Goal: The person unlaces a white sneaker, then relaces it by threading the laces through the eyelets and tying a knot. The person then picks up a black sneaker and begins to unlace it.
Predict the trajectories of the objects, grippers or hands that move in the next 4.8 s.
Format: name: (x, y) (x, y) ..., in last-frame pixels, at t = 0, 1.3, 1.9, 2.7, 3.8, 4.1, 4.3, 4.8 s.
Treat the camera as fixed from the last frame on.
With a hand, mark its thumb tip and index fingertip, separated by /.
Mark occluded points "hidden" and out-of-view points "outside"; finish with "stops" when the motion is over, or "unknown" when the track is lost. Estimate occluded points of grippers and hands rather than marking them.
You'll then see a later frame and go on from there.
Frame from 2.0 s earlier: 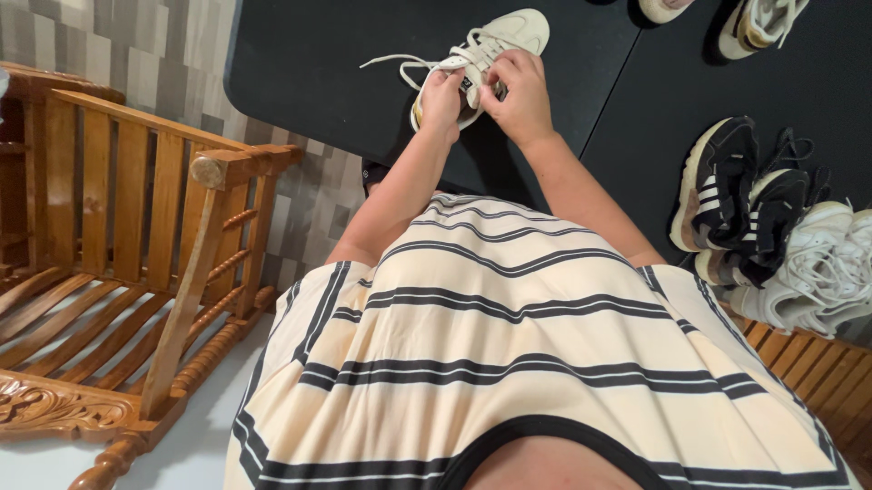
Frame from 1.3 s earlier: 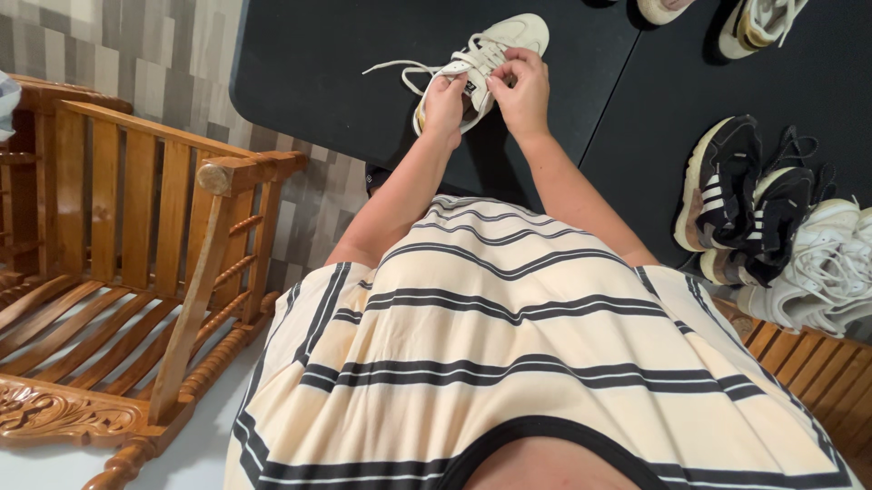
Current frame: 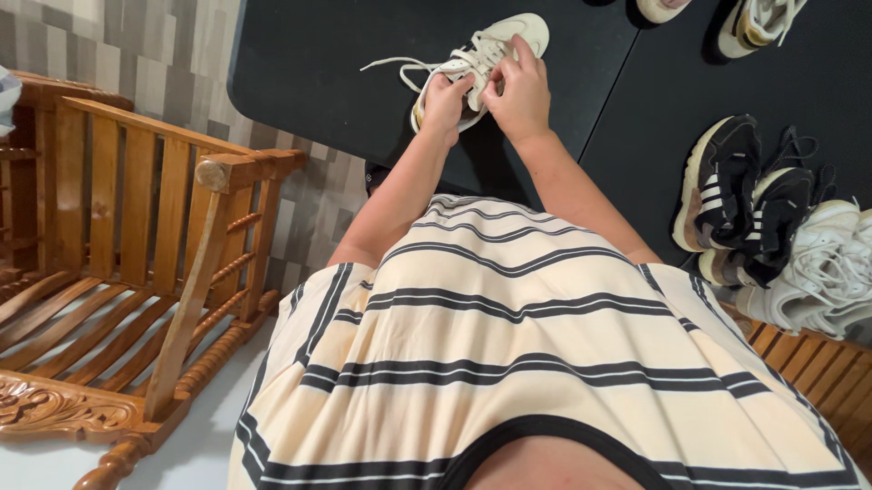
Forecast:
white sneaker: (484, 65) (490, 73) (502, 138) (489, 157) (489, 157) (451, 107) (450, 85) (444, 68)
white shoelace: (477, 59) (479, 63) (476, 85) (479, 93) (432, 63) (432, 59) stops
left hand: (471, 74)/(474, 71) (469, 85)/(470, 80) (431, 96)/(447, 49) (434, 103)/(422, 80) (311, 0)/outside (411, 87)/(415, 78) (429, 91)/(436, 78) (429, 88)/(433, 74)
right hand: (490, 86)/(497, 81) (520, 132)/(526, 127) (474, 136)/(479, 139) (632, 195)/(630, 189) (599, 172)/(598, 171) (503, 116)/(503, 105) (487, 85)/(486, 67) (459, 85)/(460, 85)

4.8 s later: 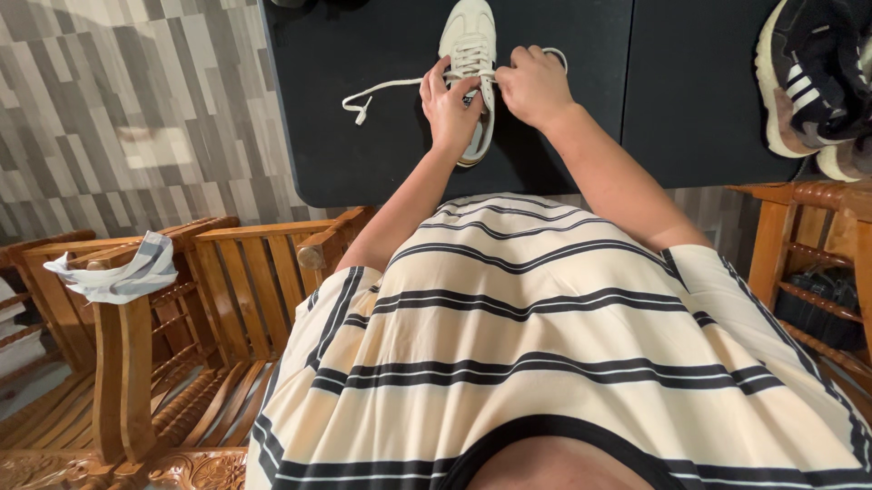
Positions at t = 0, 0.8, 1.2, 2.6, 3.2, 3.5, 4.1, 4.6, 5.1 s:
white sneaker: (470, 75) (470, 75) (467, 84) (484, 100) stops
white shoelace: (476, 68) (475, 64) (474, 76) (494, 114) (485, 90) (482, 93) (485, 73) stops
left hand: (479, 97)/(478, 84) (479, 94)/(478, 85) (480, 105)/(479, 109) (484, 129)/(490, 99) (469, 98)/(470, 115) (471, 97)/(473, 108) (372, 96)/(381, 100) (484, 82)/(483, 88) (468, 82)/(468, 79)
right hand: (504, 82)/(506, 82) (491, 83)/(492, 74) (496, 106)/(492, 71) (660, 228)/(657, 265) (497, 105)/(491, 86) (486, 88)/(483, 85) (525, 64)/(516, 72) (486, 79)/(476, 57) (502, 72)/(508, 49)

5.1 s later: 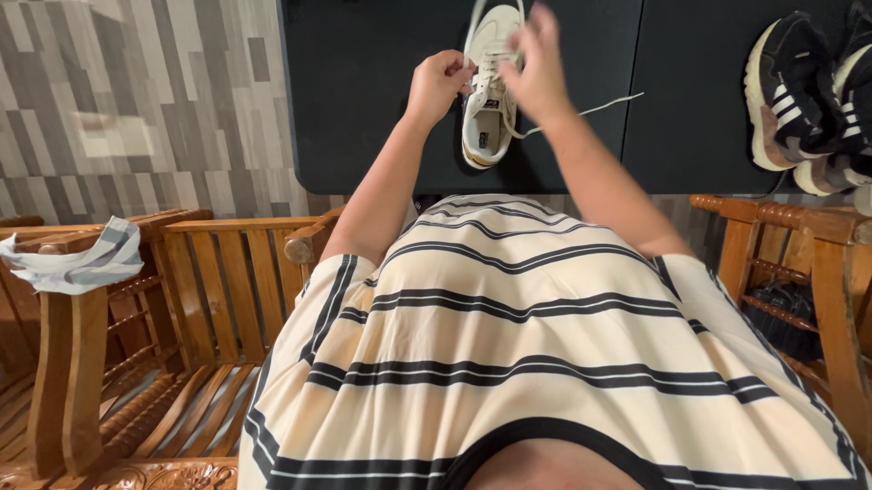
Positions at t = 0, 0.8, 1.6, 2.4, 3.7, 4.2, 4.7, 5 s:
white sneaker: (490, 87) (493, 80) (492, 86) (496, 91) (491, 85) (491, 85) (476, 76) (470, 76)
white shoelace: (490, 68) (498, 62) (496, 77) (508, 102) (501, 82) (491, 81) (485, 75) (476, 72)
left hand: (469, 72)/(469, 70) (485, 83)/(480, 77) (494, 102)/(504, 63) (473, 125)/(476, 63) (469, 109)/(476, 101) (331, 89)/(331, 72) (480, 103)/(485, 93) (479, 101)/(480, 87)
right hand: (504, 65)/(512, 42) (488, 96)/(490, 90) (492, 100)/(492, 94) (780, 182)/(764, 200) (533, 93)/(532, 92) (635, 88)/(638, 85) (618, 78)/(614, 82) (506, 85)/(508, 79)

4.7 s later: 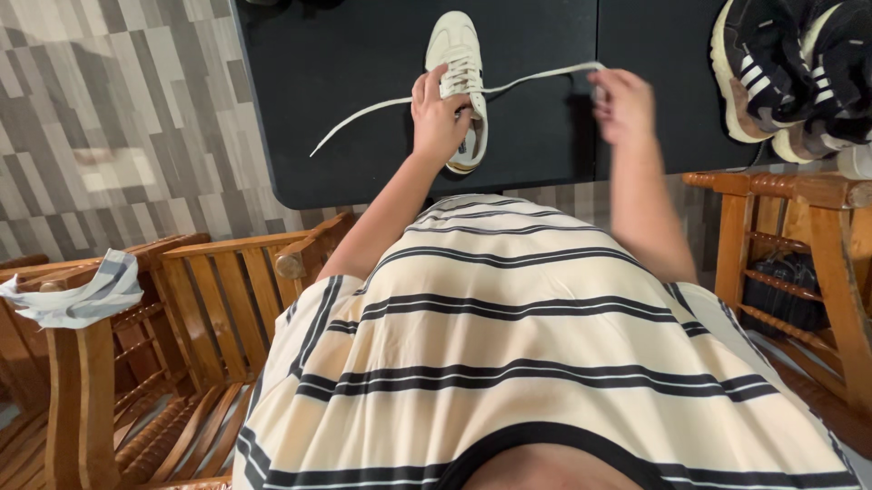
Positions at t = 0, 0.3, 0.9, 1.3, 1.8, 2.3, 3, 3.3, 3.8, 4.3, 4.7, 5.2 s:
left hand: (466, 114)/(470, 103) (465, 111)/(464, 97) (466, 110)/(466, 99) (462, 112)/(462, 113) (435, 164)/(432, 159) (489, 144)/(490, 138) (453, 100)/(445, 102) (454, 95)/(446, 93) (461, 90)/(466, 116) (401, 94)/(409, 100) (395, 94)/(398, 92) (456, 94)/(443, 86)
right hand: (599, 75)/(596, 79) (490, 93)/(491, 87) (478, 95)/(479, 90) (483, 122)/(498, 104) (494, 116)/(501, 110) (479, 119)/(491, 81) (507, 98)/(503, 76) (460, 99)/(461, 88) (471, 96)/(468, 91) (500, 69)/(497, 71) (497, 65)/(504, 50) (476, 115)/(474, 97)

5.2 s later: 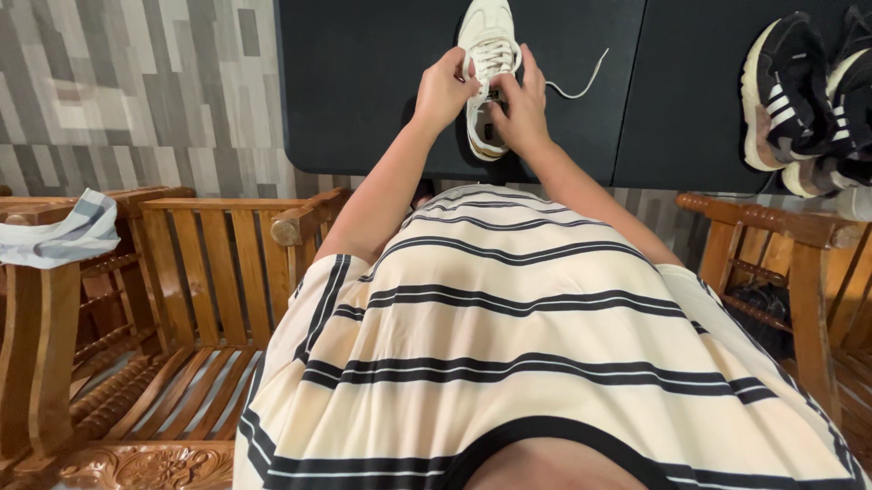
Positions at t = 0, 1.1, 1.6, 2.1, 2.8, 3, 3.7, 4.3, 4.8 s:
white shoelace: (492, 59) (491, 59) (497, 88) (510, 83) (507, 79) (496, 80) (491, 74) (492, 66) (491, 66)
left hand: (476, 80)/(465, 70) (483, 105)/(480, 75) (465, 97)/(456, 82) (495, 120)/(500, 97) (510, 97)/(499, 97) (434, 91)/(420, 90) (491, 109)/(493, 95) (486, 107)/(486, 100) (474, 107)/(474, 104)
right hand: (493, 105)/(495, 86) (491, 94)/(493, 88) (588, 147)/(586, 157) (688, 81)/(687, 83) (617, 68)/(619, 67) (622, 67)/(625, 65) (511, 97)/(510, 95) (496, 117)/(497, 95) (485, 107)/(488, 98)

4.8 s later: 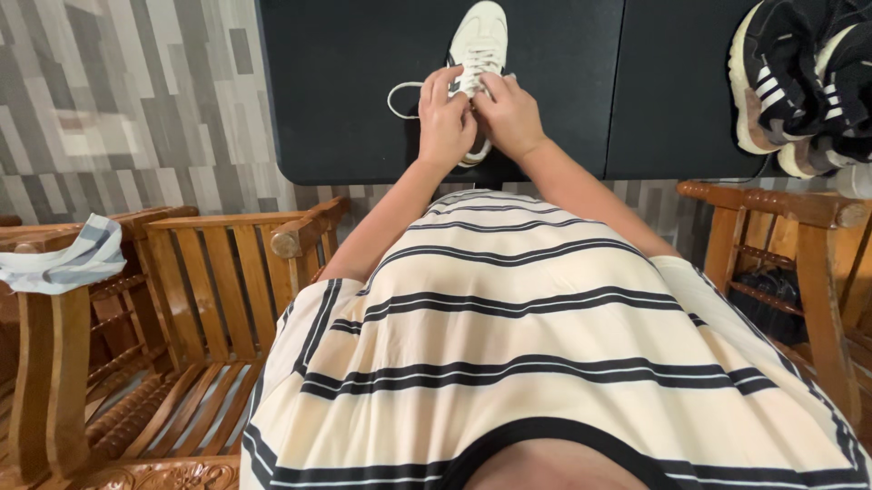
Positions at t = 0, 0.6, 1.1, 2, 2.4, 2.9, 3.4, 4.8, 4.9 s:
white shoelace: (478, 71) (488, 85) (486, 88) (471, 73) (469, 74) (473, 64) (471, 63) (472, 79) (475, 82)
left hand: (464, 112)/(464, 109) (478, 125)/(486, 115) (470, 118)/(468, 101) (424, 80)/(425, 88) (392, 99)/(392, 100) (456, 74)/(453, 73) (451, 86)/(454, 80) (452, 102)/(444, 82) (452, 104)/(445, 83)
right hand: (476, 111)/(477, 103) (511, 172)/(509, 169) (586, 124)/(592, 107) (488, 58)/(485, 65) (504, 59)/(501, 55) (470, 112)/(474, 101) (466, 112)/(472, 100) (523, 173)/(520, 175) (570, 188)/(564, 190)

